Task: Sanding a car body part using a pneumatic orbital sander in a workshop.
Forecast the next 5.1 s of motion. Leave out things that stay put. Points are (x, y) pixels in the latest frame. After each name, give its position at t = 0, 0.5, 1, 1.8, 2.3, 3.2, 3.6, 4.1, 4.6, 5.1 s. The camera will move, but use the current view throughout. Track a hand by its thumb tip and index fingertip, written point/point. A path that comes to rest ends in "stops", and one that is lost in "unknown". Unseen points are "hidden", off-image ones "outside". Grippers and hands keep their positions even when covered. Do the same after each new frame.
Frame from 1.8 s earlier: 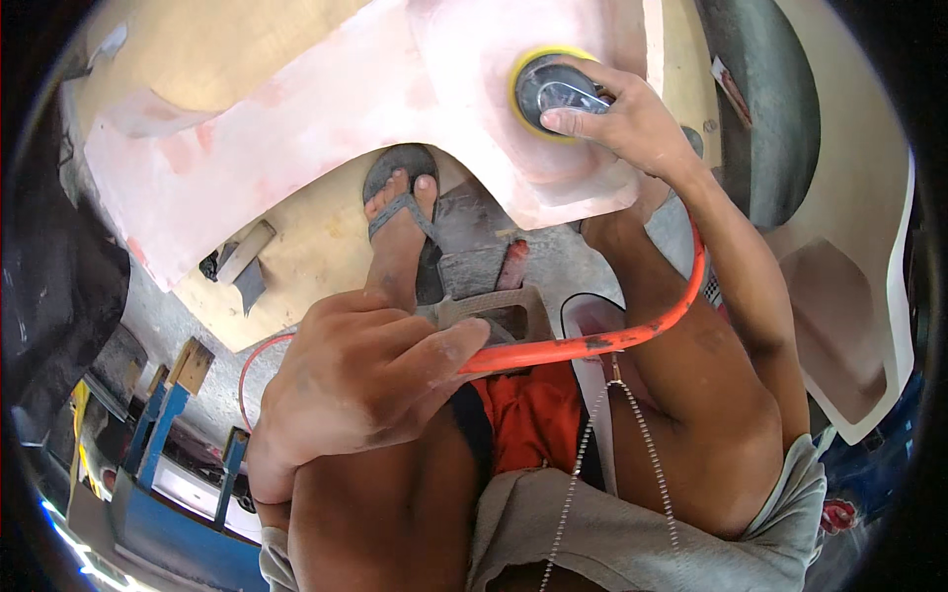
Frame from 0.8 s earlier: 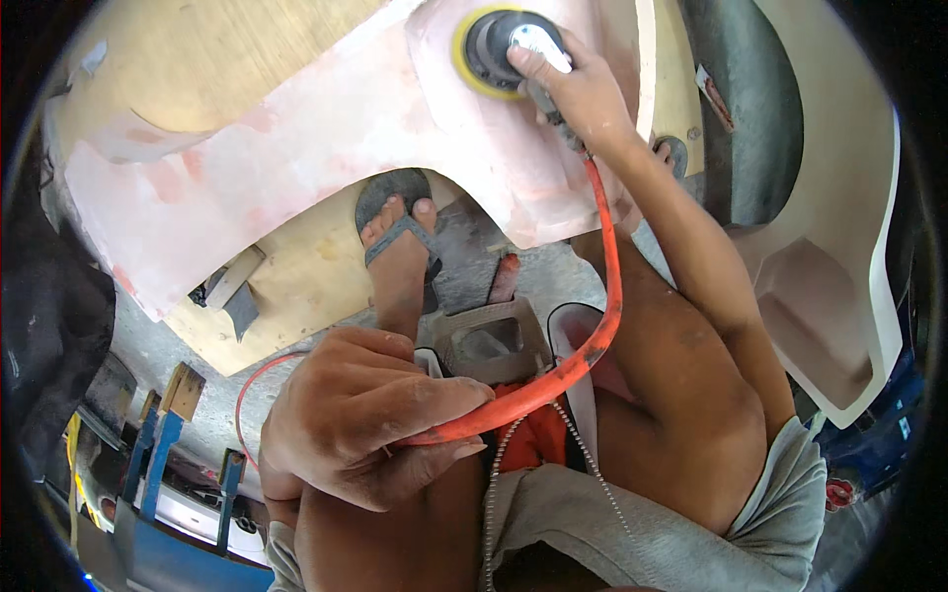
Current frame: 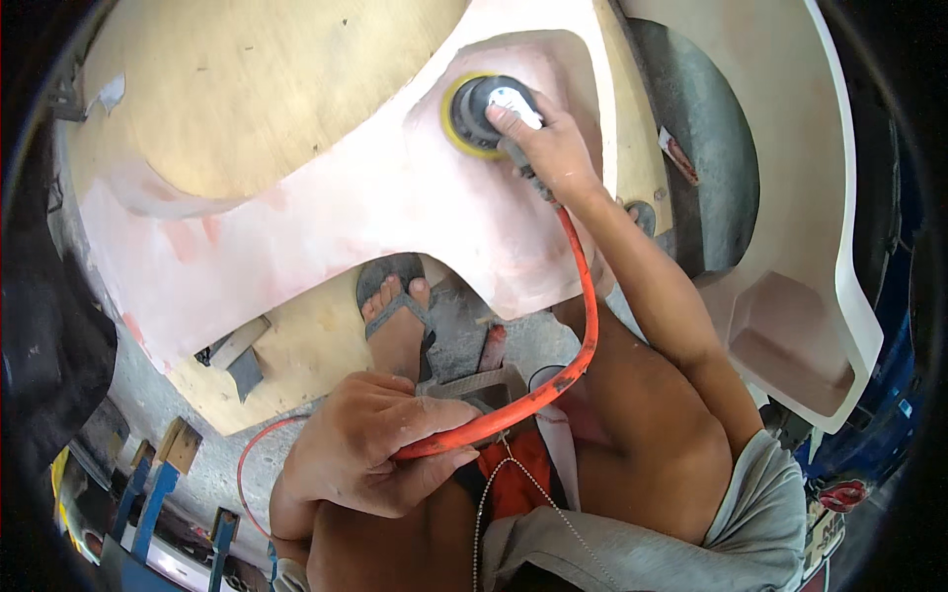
black orbital sander with yellow pad: (490, 114) (506, 93) (466, 131) (462, 133) (459, 137) (502, 112) (458, 142) (501, 95) stops
orange air hose: (578, 367) (580, 355) (588, 366) (589, 365) (588, 364) (586, 365) (589, 372) (585, 351) stops
left hand: (467, 456)/(480, 417) (466, 445)/(479, 405) (479, 446)/(496, 407) (484, 439)/(499, 400) (478, 439)/(493, 404) (475, 448)/(489, 409) (479, 451)/(493, 414) (465, 447)/(478, 410) stops
right hand: (491, 110)/(505, 98) (506, 85)/(516, 80) (460, 137)/(466, 116) (457, 145)/(462, 123) (453, 147)/(458, 121) (501, 111)/(512, 95) (454, 143)/(459, 121) (504, 86)/(510, 80) (496, 87)/(503, 83) (505, 85)/(509, 83)

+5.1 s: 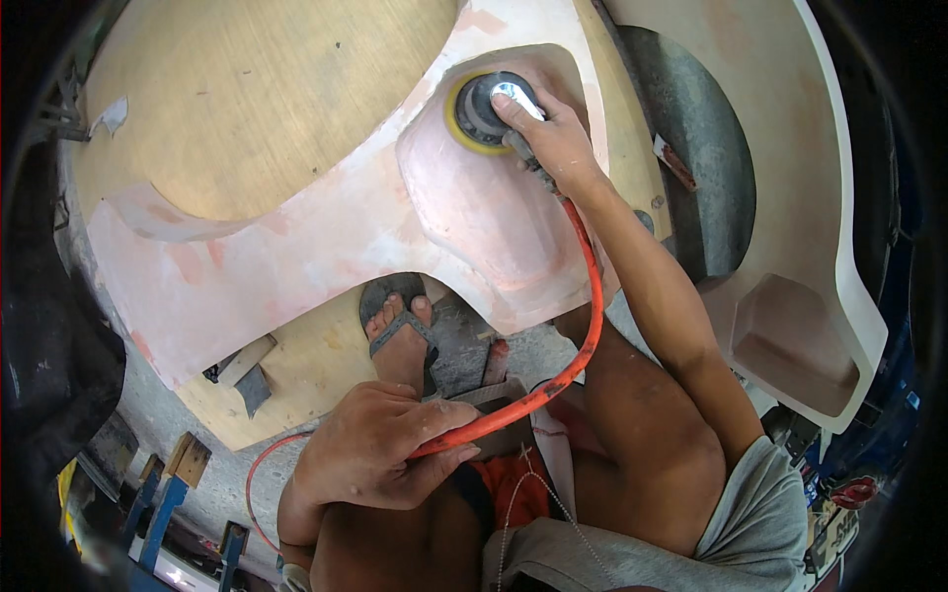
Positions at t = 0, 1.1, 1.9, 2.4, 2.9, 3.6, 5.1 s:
black orbital sander with yellow pad: (493, 110) (463, 140) (483, 120) (467, 187) (483, 204) (501, 222) (519, 246)
orange air hose: (581, 360) (579, 375) (571, 374) (567, 401) (584, 401) (601, 414) (613, 402)
left hand: (465, 457)/(474, 419) (461, 458)/(472, 424) (458, 460)/(469, 421) (470, 461)/(484, 421) (485, 454)/(505, 416) (487, 480)/(523, 431) (495, 464)/(521, 425)
right hand: (495, 103)/(500, 99) (458, 138)/(467, 126) (481, 113)/(488, 105) (459, 201)/(463, 171) (489, 220)/(475, 179) (503, 252)/(495, 201) (525, 288)/(513, 236)

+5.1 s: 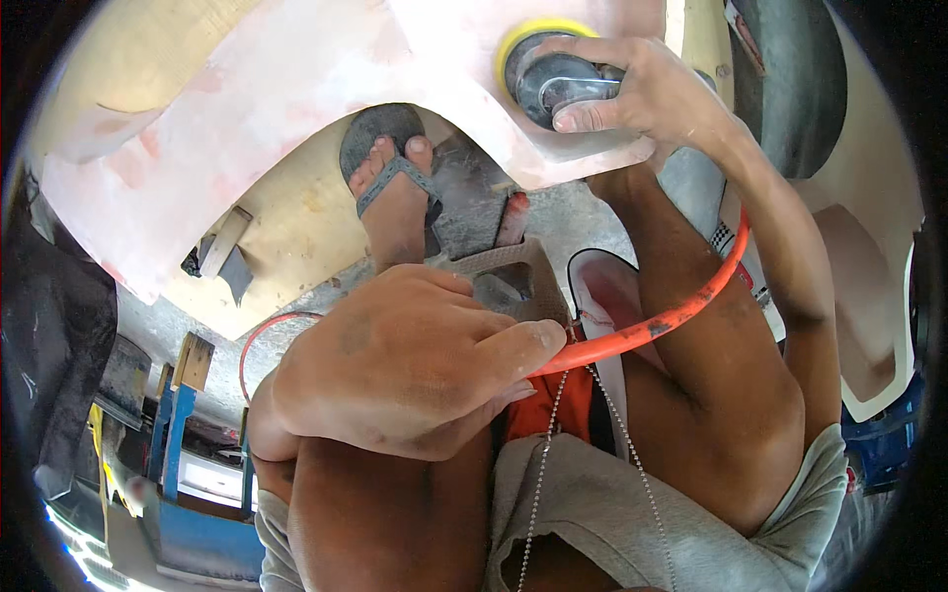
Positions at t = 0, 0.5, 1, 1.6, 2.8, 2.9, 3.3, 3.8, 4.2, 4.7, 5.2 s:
black orbital sander with yellow pad: (554, 75) (534, 21) (533, 52) (511, 29) (558, 85) (556, 84) (555, 58) (554, 85) (547, 65) (520, 40) (513, 32)
orange air hose: (674, 317) (669, 309) (665, 310) (660, 303) (682, 283) (681, 283) (682, 282) (679, 280) (675, 291) (661, 286) (659, 292)
left hand: (506, 384)/(548, 336) (494, 393)/(545, 339) (499, 391)/(550, 332) (498, 389)/(545, 324) (516, 374)/(567, 301) (517, 374)/(566, 301) (514, 376)/(565, 302) (517, 373)/(565, 300) (506, 382)/(565, 307) (502, 378)/(552, 308) (501, 377)/(560, 311)
right hand: (561, 131)/(545, 63) (549, 51)/outside (548, 92)/(526, 30) (525, 64)/(500, 3) (593, 139)/(542, 74) (588, 140)/(537, 75) (587, 117)/(534, 50) (588, 137)/(538, 81) (575, 115)/(524, 57) (535, 64)/(505, 12) (530, 67)/(498, 11)

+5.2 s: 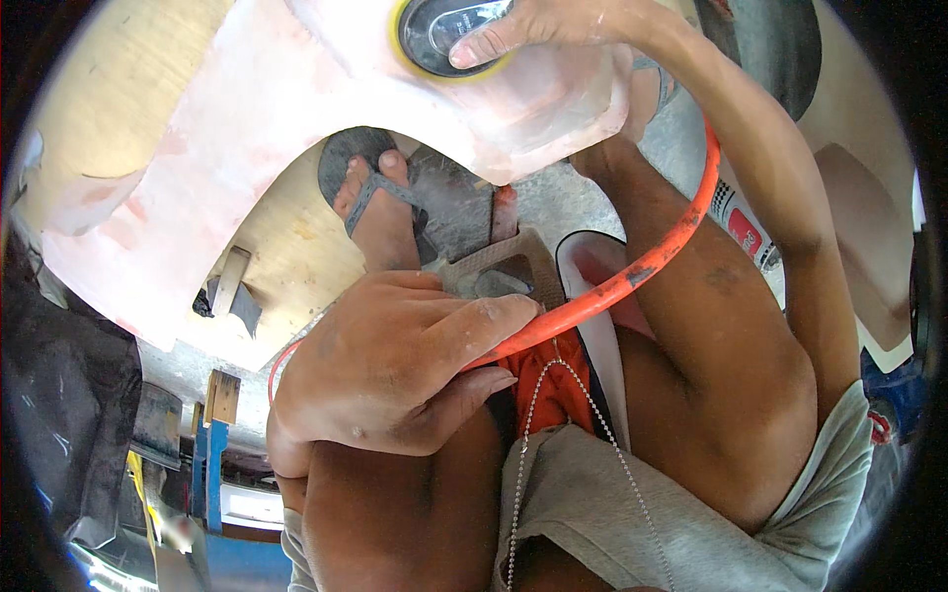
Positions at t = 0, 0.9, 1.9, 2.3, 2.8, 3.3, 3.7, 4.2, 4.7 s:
black orbital sander with yellow pad: (449, 31) (423, 19) outside outside outside outside outside outside outside
orange air hose: (641, 271) (640, 297) (628, 284) (628, 281) (636, 262) (642, 258) (642, 259) (632, 251) (638, 245)
left hand: (490, 379)/(532, 308) (482, 403)/(533, 333) (472, 415)/(511, 344) (470, 417)/(509, 344) (476, 408)/(510, 345) (477, 412)/(508, 348) (474, 410)/(507, 347) (481, 407)/(511, 346) (484, 410)/(510, 344)
right hand: (471, 63)/(432, 13) (430, 35)/outside outside outside outside outside outside outside outside

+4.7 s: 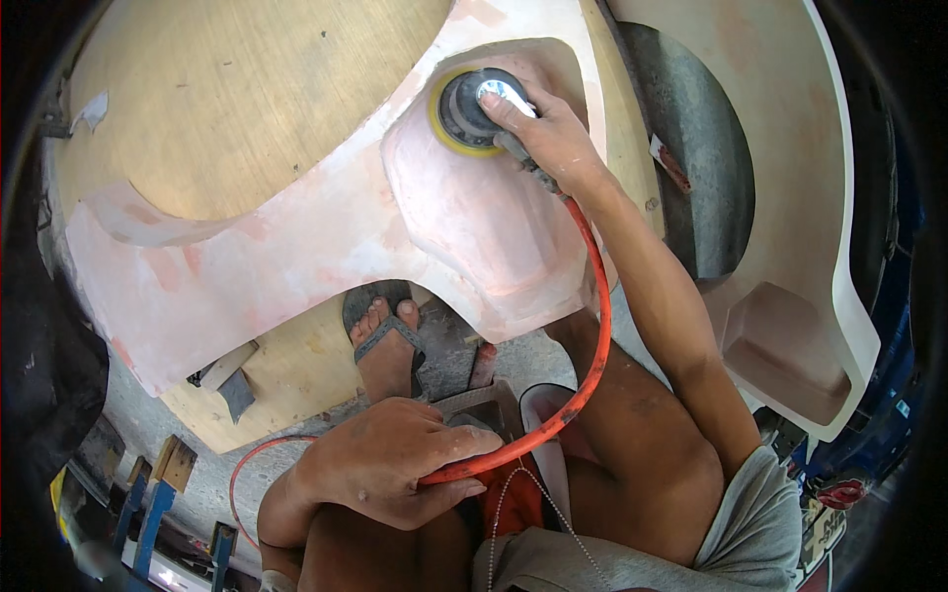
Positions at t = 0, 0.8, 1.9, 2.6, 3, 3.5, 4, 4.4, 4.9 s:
black orbital sander with yellow pad: (480, 110) (480, 109) (478, 109) (500, 105) (505, 105) (509, 103) (510, 103) (507, 109) (488, 121)
orange air hose: (591, 383) (592, 380) (599, 389) (586, 401) (586, 399) (583, 399) (579, 401) (575, 403) (576, 414)
left hand: (478, 496)/(504, 446) (474, 492)/(503, 443) (470, 496)/(501, 452) (468, 498)/(494, 457) (470, 498)/(496, 455) (468, 500)/(496, 456) (463, 501)/(493, 458) stops
right hand: (483, 101)/(491, 98) (483, 100)/(494, 96) (481, 95)/(490, 93) (509, 91)/(513, 99) (518, 88)/(519, 99) (522, 88)/(525, 99) (526, 91)/(534, 98) (518, 107)/(531, 107) (495, 125)/(510, 119)

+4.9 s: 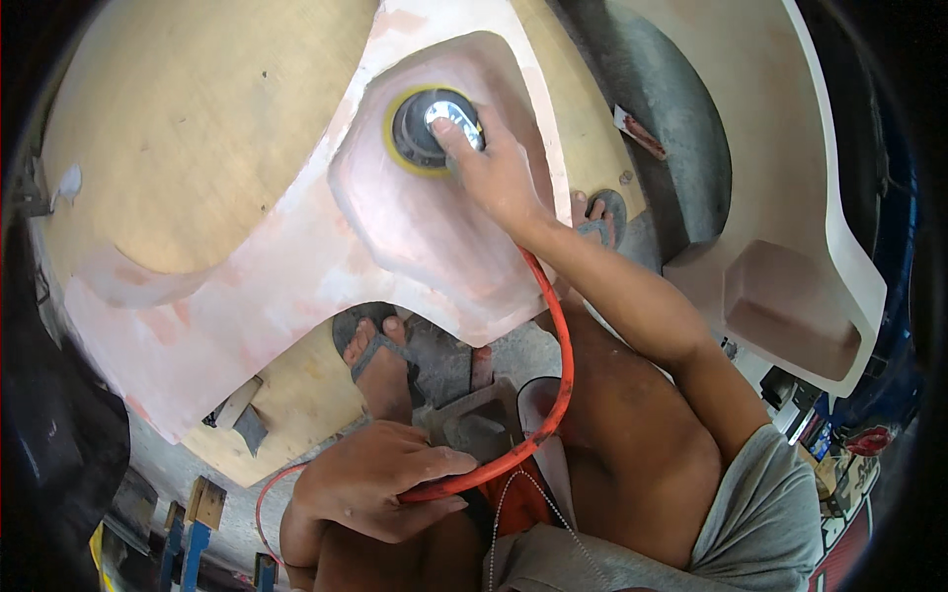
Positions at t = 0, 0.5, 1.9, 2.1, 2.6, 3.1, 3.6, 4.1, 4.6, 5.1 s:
black orbital sander with yellow pad: (432, 129) (438, 149) (454, 115) (455, 112) (460, 108) (451, 118) (456, 145) (462, 207) (437, 134) (412, 152)
orange air hose: (558, 411) (551, 427) (489, 395) (489, 393) (496, 391) (492, 400) (509, 431) (545, 443) (527, 421) (531, 419)
left hand: (453, 506)/(476, 468) (440, 518)/(464, 478) (350, 543)/(345, 496) (351, 543)/(346, 496) (364, 539)/(359, 495) (363, 544)/(361, 498) (374, 542)/(389, 500) (397, 538)/(419, 494) (414, 537)/(435, 484) (427, 533)/(445, 489)
right hand: (438, 132)/(456, 121) (444, 146)/(466, 131) (453, 116)/(453, 84) (452, 113)/(452, 80) (460, 106)/(458, 73) (450, 123)/(449, 87) (456, 160)/(447, 121) (477, 216)/(464, 180) (461, 130)/(458, 94) (433, 155)/(425, 120)

